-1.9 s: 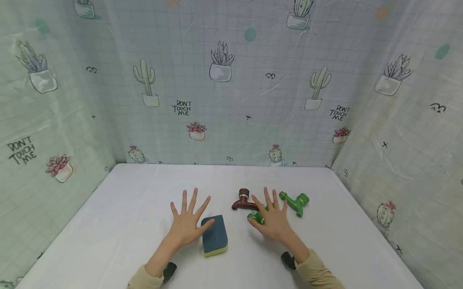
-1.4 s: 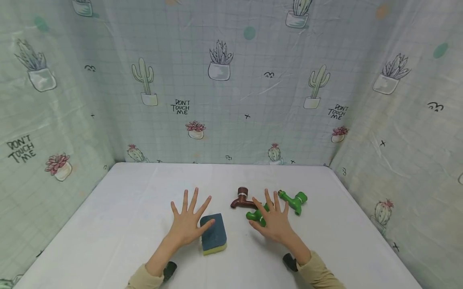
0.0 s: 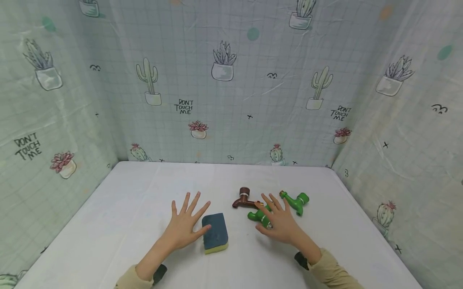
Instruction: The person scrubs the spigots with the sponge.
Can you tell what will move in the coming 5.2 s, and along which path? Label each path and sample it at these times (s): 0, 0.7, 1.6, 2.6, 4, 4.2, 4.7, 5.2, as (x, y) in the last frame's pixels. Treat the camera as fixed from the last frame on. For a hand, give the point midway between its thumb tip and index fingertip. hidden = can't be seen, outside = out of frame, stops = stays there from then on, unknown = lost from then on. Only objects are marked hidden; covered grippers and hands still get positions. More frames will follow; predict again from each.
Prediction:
blue and yellow sponge: (215, 234) (215, 234) (211, 233) (218, 225) (285, 208) (289, 209) (294, 206) (297, 208)
left hand: (208, 215) (200, 214) (189, 212) (189, 210) (236, 211) (244, 213) (263, 220) (266, 223)
right hand: (255, 215) (237, 219) (201, 227) (209, 230) (277, 210) (280, 211) (283, 207) (285, 209)

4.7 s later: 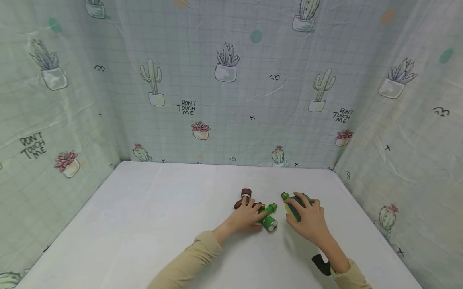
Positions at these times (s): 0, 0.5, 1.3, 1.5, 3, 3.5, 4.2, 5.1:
blue and yellow sponge: (296, 207) (298, 209) (295, 214) (291, 213) (248, 211) (259, 198) (248, 211) (259, 201)
green spigot: (265, 215) (267, 215) (262, 215) (259, 213) (232, 203) (237, 210) stops
left hand: (264, 221) (268, 224) (262, 226) (258, 223) (231, 195) (233, 199) (232, 197) (228, 195)
right hand: (285, 208) (287, 210) (284, 214) (281, 214) (240, 215) (252, 200) (237, 216) (247, 207)

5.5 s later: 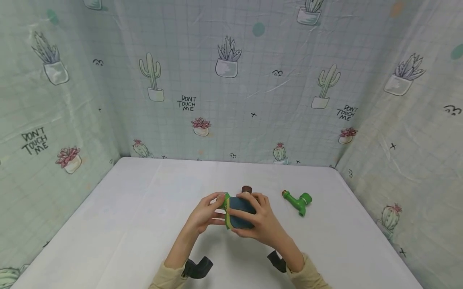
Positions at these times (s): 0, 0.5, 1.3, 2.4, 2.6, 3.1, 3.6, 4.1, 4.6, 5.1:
blue and yellow sponge: (241, 212) (258, 200) (251, 208) (248, 211) (249, 210) (260, 201) (258, 202) (260, 200) (253, 206) (262, 199)
green spigot: (226, 207) (232, 208) (232, 208) (231, 209) (232, 209) (234, 208) (233, 207) (237, 208) stops
right hand: (228, 222) (245, 206) (242, 210) (239, 216) (240, 214) (251, 204) (249, 205) (251, 202) (246, 208) (254, 201)

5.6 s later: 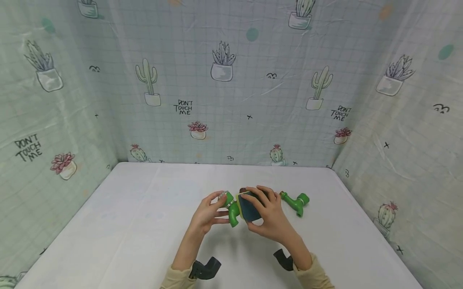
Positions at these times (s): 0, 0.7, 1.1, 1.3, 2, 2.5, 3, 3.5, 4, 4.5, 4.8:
blue and yellow sponge: (251, 206) (262, 200) (249, 208) (254, 203) (251, 203) (261, 197) (249, 204) (259, 194) (253, 201) (247, 207) (256, 200)
right hand: (244, 208) (252, 204) (241, 211) (244, 206) (243, 205) (250, 199) (240, 205) (250, 195) (243, 203) (240, 210) (247, 203)

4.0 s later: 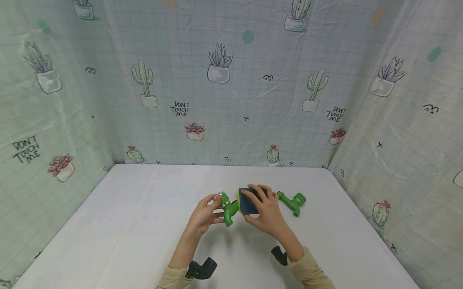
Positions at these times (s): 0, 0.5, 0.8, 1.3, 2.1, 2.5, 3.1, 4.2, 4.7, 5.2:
blue and yellow sponge: (250, 201) (245, 207) (253, 201) (261, 197) (255, 201) (244, 212) (251, 207) (255, 200) (247, 216) (258, 201)
right hand: (241, 204) (237, 211) (245, 204) (252, 198) (246, 204) (237, 216) (241, 210) (246, 203) (239, 221) (248, 203)

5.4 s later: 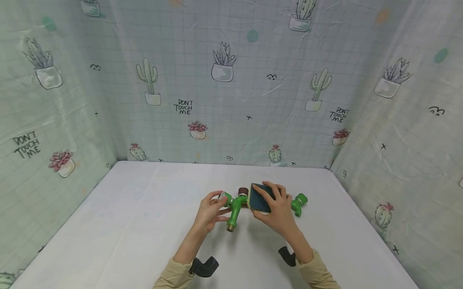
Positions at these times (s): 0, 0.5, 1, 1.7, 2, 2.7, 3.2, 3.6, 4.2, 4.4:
blue and yellow sponge: (262, 198) (248, 208) (262, 192) (252, 193) (262, 190) (259, 191) (253, 197) (258, 194) (263, 193) (258, 196)
green spigot: (236, 206) (233, 205) (242, 208) (239, 209) (239, 207) (236, 203) (235, 203) (239, 202) (229, 200) (228, 199)
right hand: (250, 200) (237, 211) (251, 193) (244, 193) (252, 190) (250, 191) (244, 199) (248, 196) (252, 196) (248, 200)

